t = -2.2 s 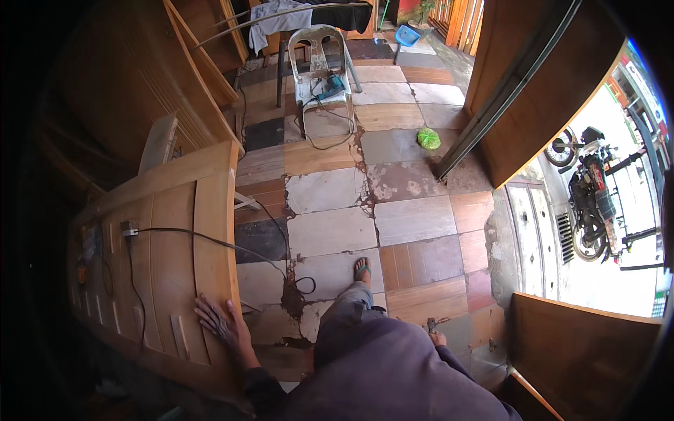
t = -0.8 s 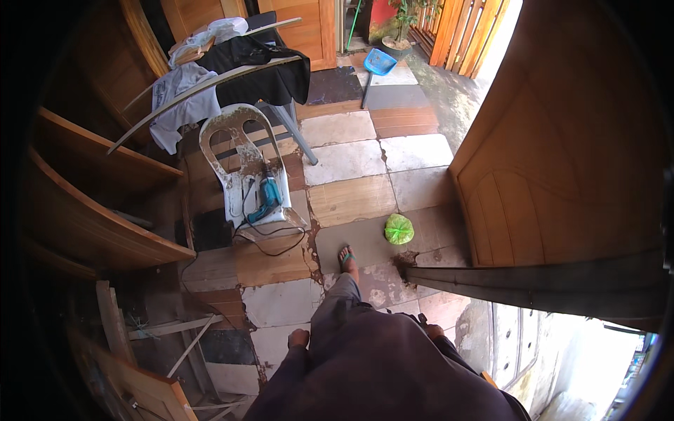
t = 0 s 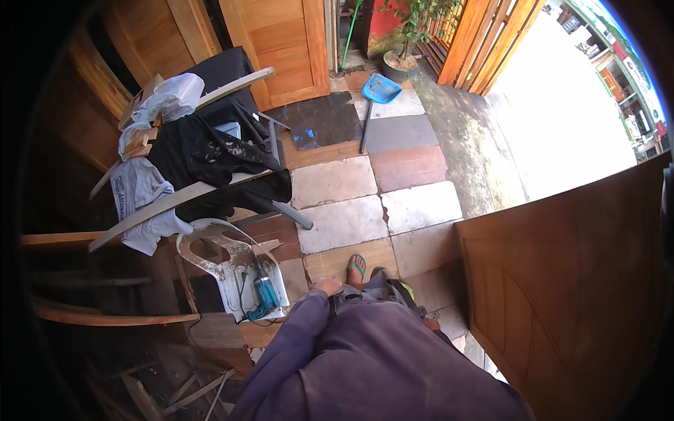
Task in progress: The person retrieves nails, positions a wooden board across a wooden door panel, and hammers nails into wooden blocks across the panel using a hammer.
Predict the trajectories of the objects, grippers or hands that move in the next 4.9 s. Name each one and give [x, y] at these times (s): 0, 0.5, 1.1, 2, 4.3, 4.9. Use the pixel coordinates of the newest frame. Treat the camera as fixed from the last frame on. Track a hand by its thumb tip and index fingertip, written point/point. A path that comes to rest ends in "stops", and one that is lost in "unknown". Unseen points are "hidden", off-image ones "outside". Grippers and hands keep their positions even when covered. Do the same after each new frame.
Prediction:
claw hammer with wooden handle: [423, 314] [433, 235] [427, 176] [414, 107] [398, 98] [403, 106]
left hand: [340, 284]/[332, 286] [348, 207]/[340, 208] [340, 155]/[334, 162] outside outside outside
right hand: [415, 320]/[420, 323] [422, 240]/[428, 246] [405, 191]/[411, 199] [405, 107]/[408, 111] [387, 95]/[394, 101] [389, 103]/[388, 110]

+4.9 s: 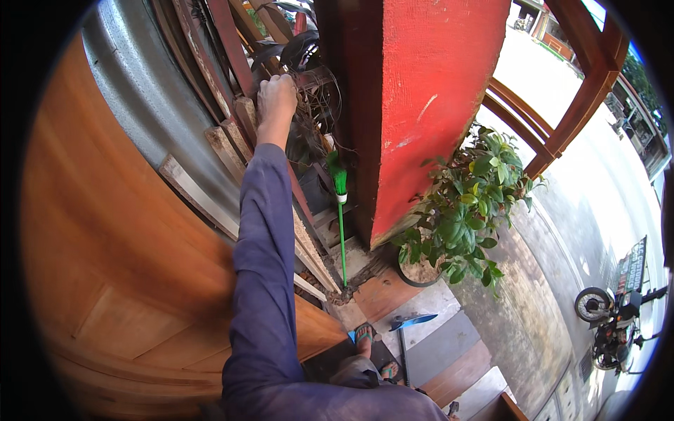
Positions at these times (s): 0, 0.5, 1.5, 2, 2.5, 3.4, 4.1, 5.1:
claw hammer with wooden handle: [454, 409] [457, 405] [468, 379] [496, 405] outside outside hidden outside
large metal nail: hidden hidden [448, 372] [465, 403] outside outside outside hidden
left hand: [293, 87]/[290, 85] [284, 95]/[280, 91] [437, 380]/[439, 376] [456, 399]/[456, 400] outside outside outside outside
right hand: [438, 412]/[438, 420] [440, 409]/[438, 418] [453, 380]/[452, 380] [483, 403]/[485, 399] outside outside unknown

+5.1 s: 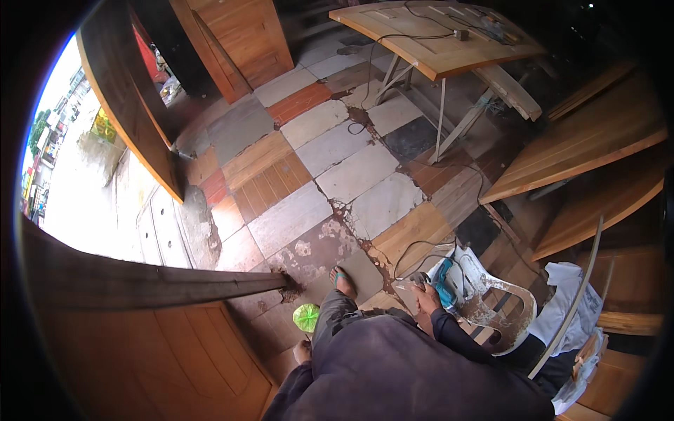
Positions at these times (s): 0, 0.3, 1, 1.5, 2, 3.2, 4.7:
claw hammer with wooden handle: [418, 283] [405, 226] [367, 104] [368, 24] [377, 30] [352, 23] [349, 24]
large metal nail: hidden hidden [256, 162] [284, 37] [308, 14] [378, 11] [393, 20]
left hand: [312, 339]/[309, 341] [275, 241]/[274, 245] [262, 161]/[263, 163] [288, 42]/[287, 41] [312, 17]/[312, 18] [374, 13]/[375, 14] [390, 20]/[391, 20]
right hand: [411, 288]/[415, 292] [420, 283]/[424, 292] [362, 104]/[364, 113] [362, 24]/[361, 28] [371, 28]/[376, 32] [351, 20]/[352, 25] [349, 21]/[350, 28]

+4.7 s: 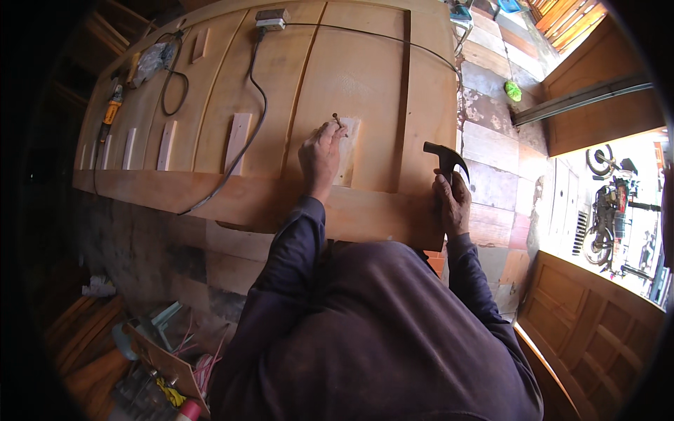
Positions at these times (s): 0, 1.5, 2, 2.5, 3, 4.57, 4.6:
claw hammer with wooden handle: [447, 168] [402, 97] [397, 97] [382, 104] [400, 83] [381, 96] [377, 101]
right hand: [440, 177]/[437, 172] [394, 125]/[402, 99] [388, 123]/[398, 94] [376, 129]/[378, 101] [391, 112]/[401, 82] [376, 121]/[382, 97] [375, 124]/[379, 101]

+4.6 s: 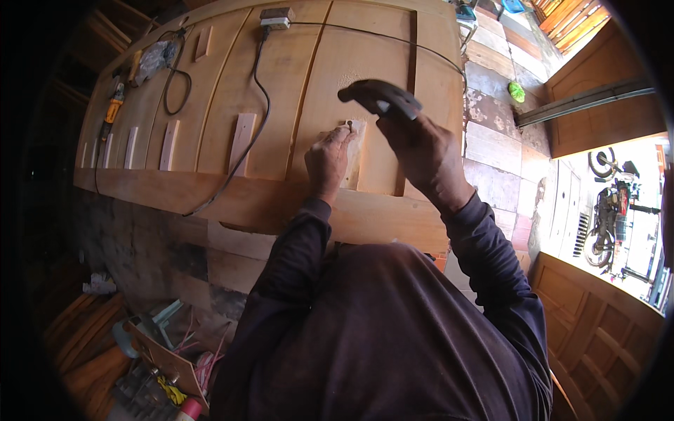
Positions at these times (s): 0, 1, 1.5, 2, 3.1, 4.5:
claw hammer with wooden handle: [385, 105] [411, 102] [412, 106] [378, 126] [404, 109] [406, 112]
right hand: [383, 129]/[388, 106] [405, 126]/[409, 110] [404, 133]/[414, 108] [383, 148]/[382, 123] [399, 137]/[406, 113] [401, 137]/[409, 113]

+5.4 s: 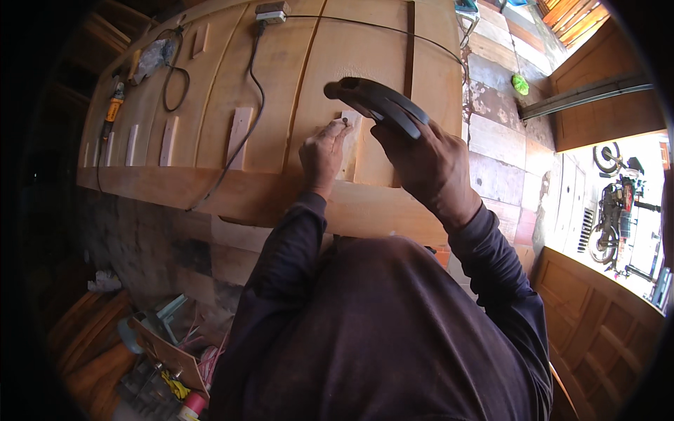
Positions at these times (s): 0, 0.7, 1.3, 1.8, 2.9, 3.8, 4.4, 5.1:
claw hammer with wooden handle: [382, 109] [402, 98] [376, 116] [384, 104] [378, 107] [427, 132] [429, 149] [429, 149]
left hand: [349, 128]/[345, 125] [345, 124]/[340, 123] [350, 127]/[346, 122] [350, 127]/[345, 124] [349, 124]/[344, 121] [309, 146]/[314, 145] [287, 188]/[290, 184] [283, 192]/[285, 188]
right hand: [377, 138]/[381, 117] [397, 125]/[404, 98] [383, 137]/[384, 116] [385, 128]/[384, 101] [384, 129]/[386, 105] [434, 144]/[436, 127] [471, 162]/[457, 155] [394, 153]/[385, 156]

